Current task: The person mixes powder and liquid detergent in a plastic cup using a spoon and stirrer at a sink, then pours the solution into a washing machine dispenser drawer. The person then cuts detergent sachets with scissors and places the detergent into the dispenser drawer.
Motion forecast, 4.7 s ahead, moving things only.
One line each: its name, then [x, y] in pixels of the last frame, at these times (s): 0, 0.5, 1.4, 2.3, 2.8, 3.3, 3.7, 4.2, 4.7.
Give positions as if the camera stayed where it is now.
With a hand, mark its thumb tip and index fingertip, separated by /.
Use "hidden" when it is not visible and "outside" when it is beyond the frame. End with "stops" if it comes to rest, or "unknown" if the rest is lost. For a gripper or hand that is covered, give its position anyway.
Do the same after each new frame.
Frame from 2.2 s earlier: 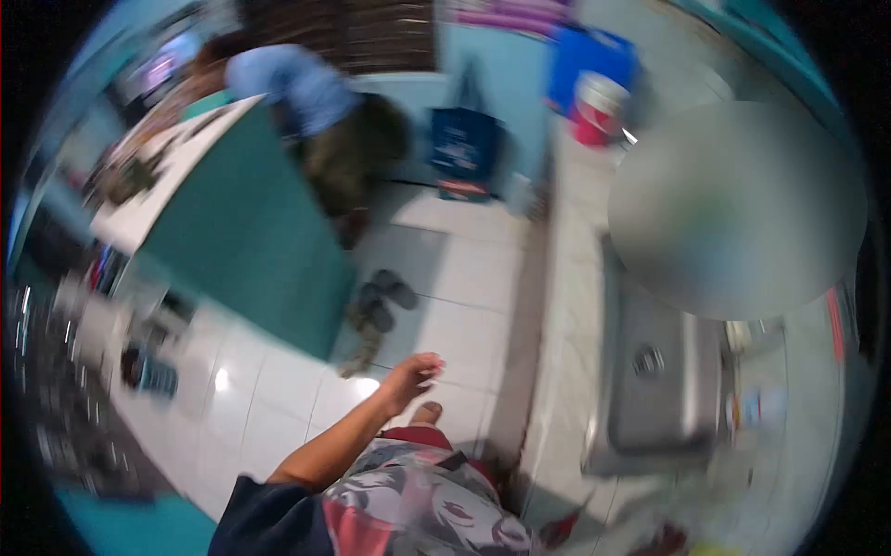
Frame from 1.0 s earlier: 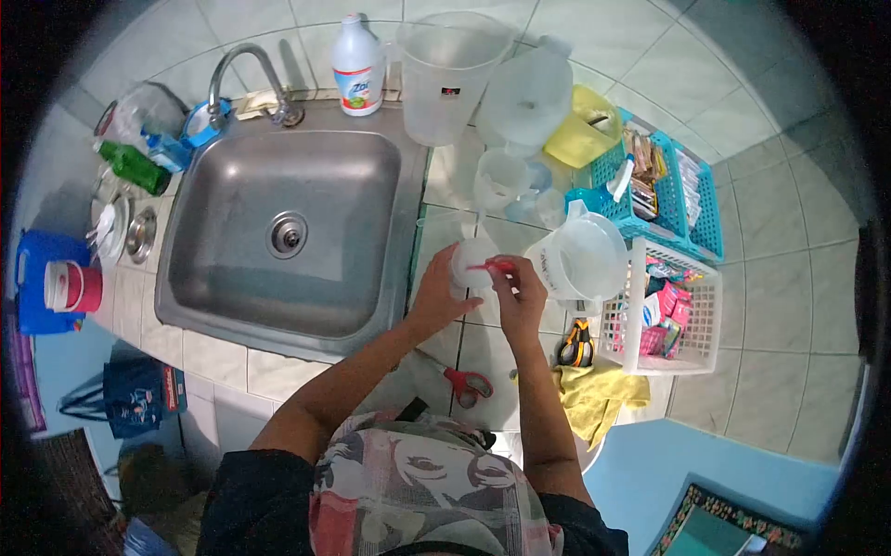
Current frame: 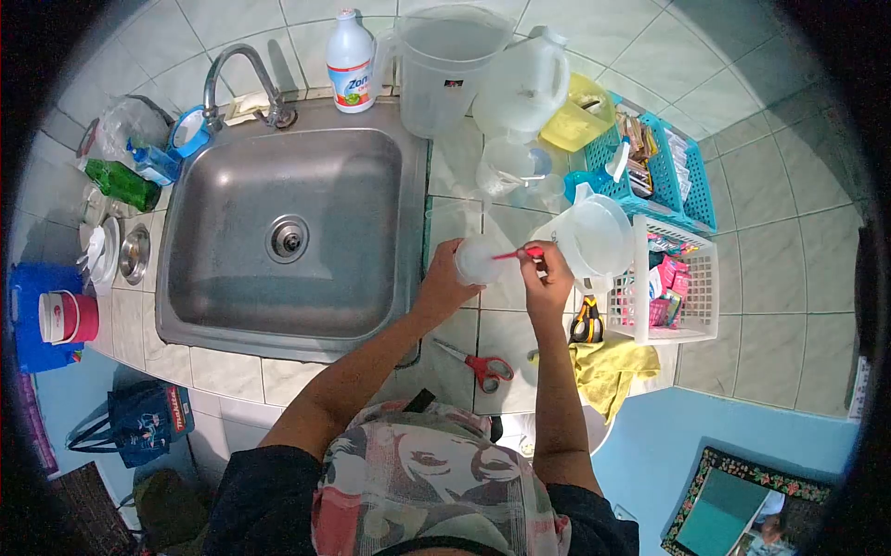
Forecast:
red plastic spoon: [517, 254] [497, 255] [501, 251] [512, 230] stops
left hand: [482, 286]/[459, 239] [480, 285]/[460, 241] [481, 284]/[459, 239] [427, 217]/[432, 193] [447, 188]/[440, 173] [410, 94]/[410, 92] [433, 122]/[437, 118] [425, 189]/[426, 187] [443, 212]/[433, 211]
right hand: [520, 257]/[523, 252] [507, 256]/[507, 247] [510, 255]/[512, 247] [541, 267]/[551, 247] [600, 389]/[607, 378] [431, 193]/[421, 176] [431, 217]/[435, 214] [535, 261]/[555, 238] [607, 280]/[596, 283]

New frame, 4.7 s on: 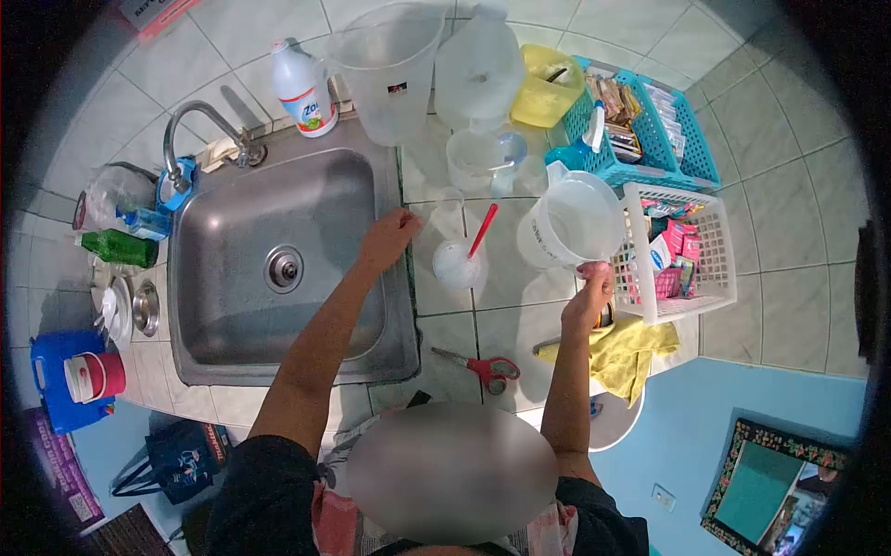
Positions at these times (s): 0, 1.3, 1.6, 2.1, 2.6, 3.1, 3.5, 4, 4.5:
translucent measuring pitcher with black writing: [572, 222] [538, 281] [528, 279] [523, 278] [524, 275] [526, 276] [530, 274] [568, 266] [566, 269]
clear plastic measuring scoop: [444, 218] [429, 273] [425, 269] [429, 267] [428, 267] [431, 267] [432, 266] [420, 263] [423, 264]
left hand: [418, 220]/[410, 220] [417, 277]/[416, 283] [415, 271]/[415, 281] [416, 271]/[416, 277] [417, 272]/[417, 278] [418, 271]/[418, 278] [418, 272]/[419, 278] [418, 276]/[412, 274] [422, 286]/[418, 276]
right hand: [600, 262]/[589, 266] [591, 290]/[606, 316] [578, 285]/[600, 310] [568, 280]/[596, 304] [570, 279]/[595, 303] [570, 278]/[595, 302] [578, 279]/[599, 303] [614, 282]/[622, 310] [611, 284]/[622, 313]

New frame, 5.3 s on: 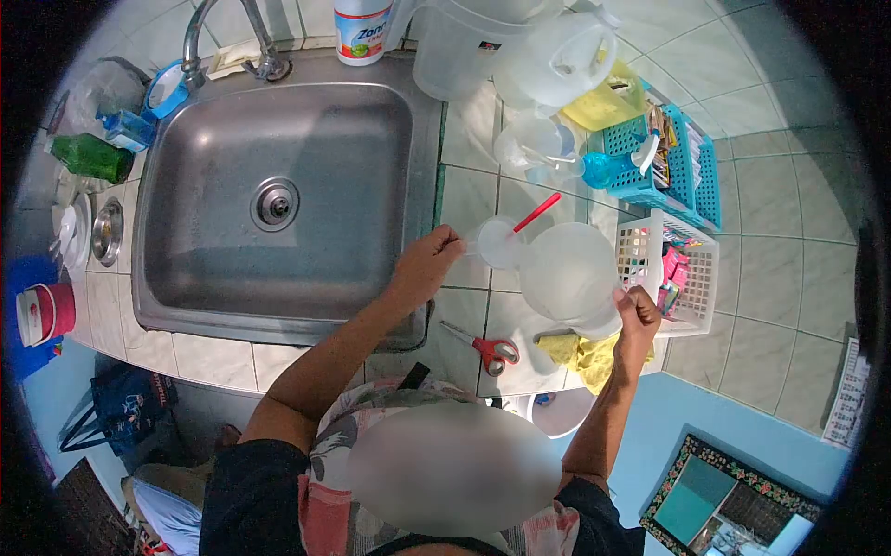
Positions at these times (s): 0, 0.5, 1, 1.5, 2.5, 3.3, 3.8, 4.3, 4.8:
small clear plastic cup: [501, 242] [501, 242] [501, 242] [501, 242] [501, 242] [497, 243] [535, 305] [573, 455] [557, 552]
red plastic spoon: [536, 213] [536, 213] [536, 213] [536, 213] [535, 214] [548, 241] [622, 350] [596, 492] outside
translucent measuring pitcher with black writing: [569, 274] [567, 271] [569, 269] [606, 253] [602, 240] [602, 240] [602, 240] [602, 240] hidden
clear plastic measuring scoop: [487, 245] [487, 243] [487, 243] [490, 243] [480, 179] [486, 197] [486, 197] hidden hidden
left hand: [461, 244]/[455, 251] [460, 243]/[454, 249] [459, 243]/[453, 250] [466, 250]/[459, 249] [455, 189]/[446, 179] [505, 271]/[485, 217] [531, 332]/[536, 280] [554, 469]/[588, 441] [539, 555]/[571, 547]
right hand: [616, 292]/[631, 317] [616, 289]/[632, 314] [617, 289]/[634, 313] [641, 290]/[636, 295] [532, 216]/[552, 200] [553, 243]/[553, 233] [649, 364]/[657, 350] [595, 497]/[601, 493] outside

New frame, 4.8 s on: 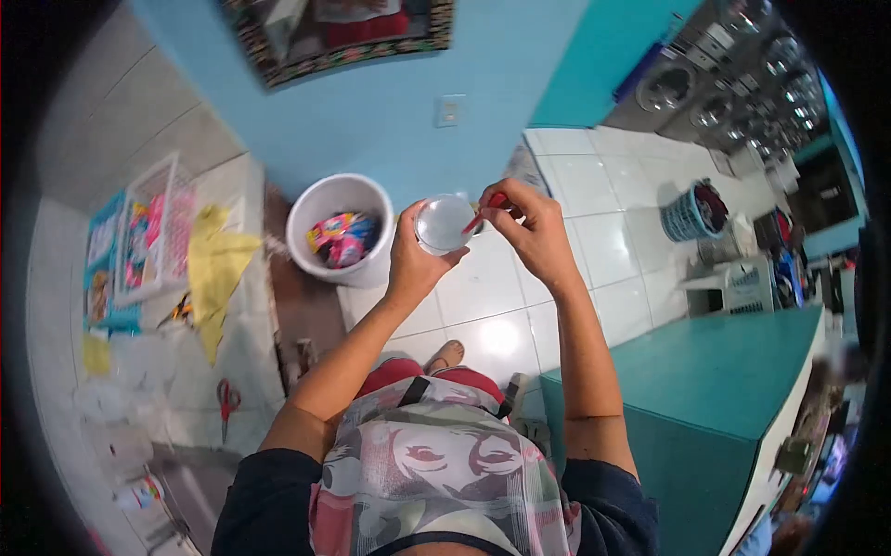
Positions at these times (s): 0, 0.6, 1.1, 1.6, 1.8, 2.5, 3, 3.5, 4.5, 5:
small clear plastic cup: [445, 224] [618, 170] [677, 162] [711, 154] [717, 146] [741, 133] [747, 127] [757, 131] [776, 147] [785, 157]
red plastic spoon: [483, 213] [649, 157] [698, 155] [726, 149] [734, 142] [751, 130] [754, 125] [764, 131] [782, 148] [791, 156]
left hand: [463, 253]/[423, 205] [620, 193]/[613, 150] [676, 178]/[674, 148] [711, 166]/[708, 144] [718, 156]/[715, 137] [741, 140]/[739, 127] [747, 133]/[745, 122] [757, 136]/[756, 127] [776, 151]/[775, 144] [785, 161]/[784, 154]
right hand: [488, 214]/[485, 205] [654, 159]/[654, 154] [702, 157]/[702, 154] [729, 148]/[728, 148] [737, 143]/[736, 141] [753, 130]/[753, 130] [756, 125]/[756, 124] [766, 131]/[766, 131] [783, 148]/[783, 147] [792, 156]/[792, 156]

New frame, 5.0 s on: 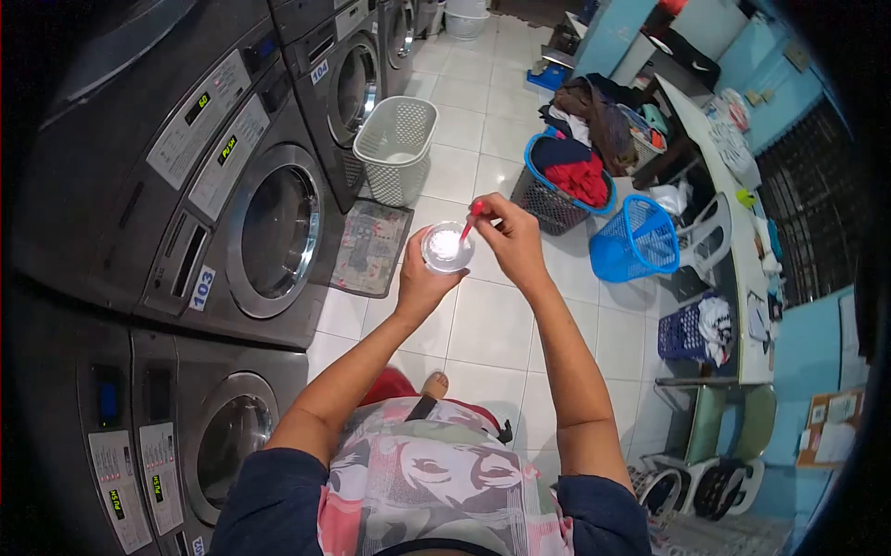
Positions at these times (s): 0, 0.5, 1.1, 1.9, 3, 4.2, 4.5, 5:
small clear plastic cup: [447, 247] [464, 104] [470, 27] outside outside stops
red plastic spoon: [471, 221] [478, 72] [479, 6] outside outside stops
left hand: [465, 272]/[429, 229] [477, 120]/[450, 93] [483, 35]/[458, 22] outside outside stops
right hand: [475, 221]/[474, 209] [481, 71]/[482, 68] [481, 5]/[480, 4] outside outside stops

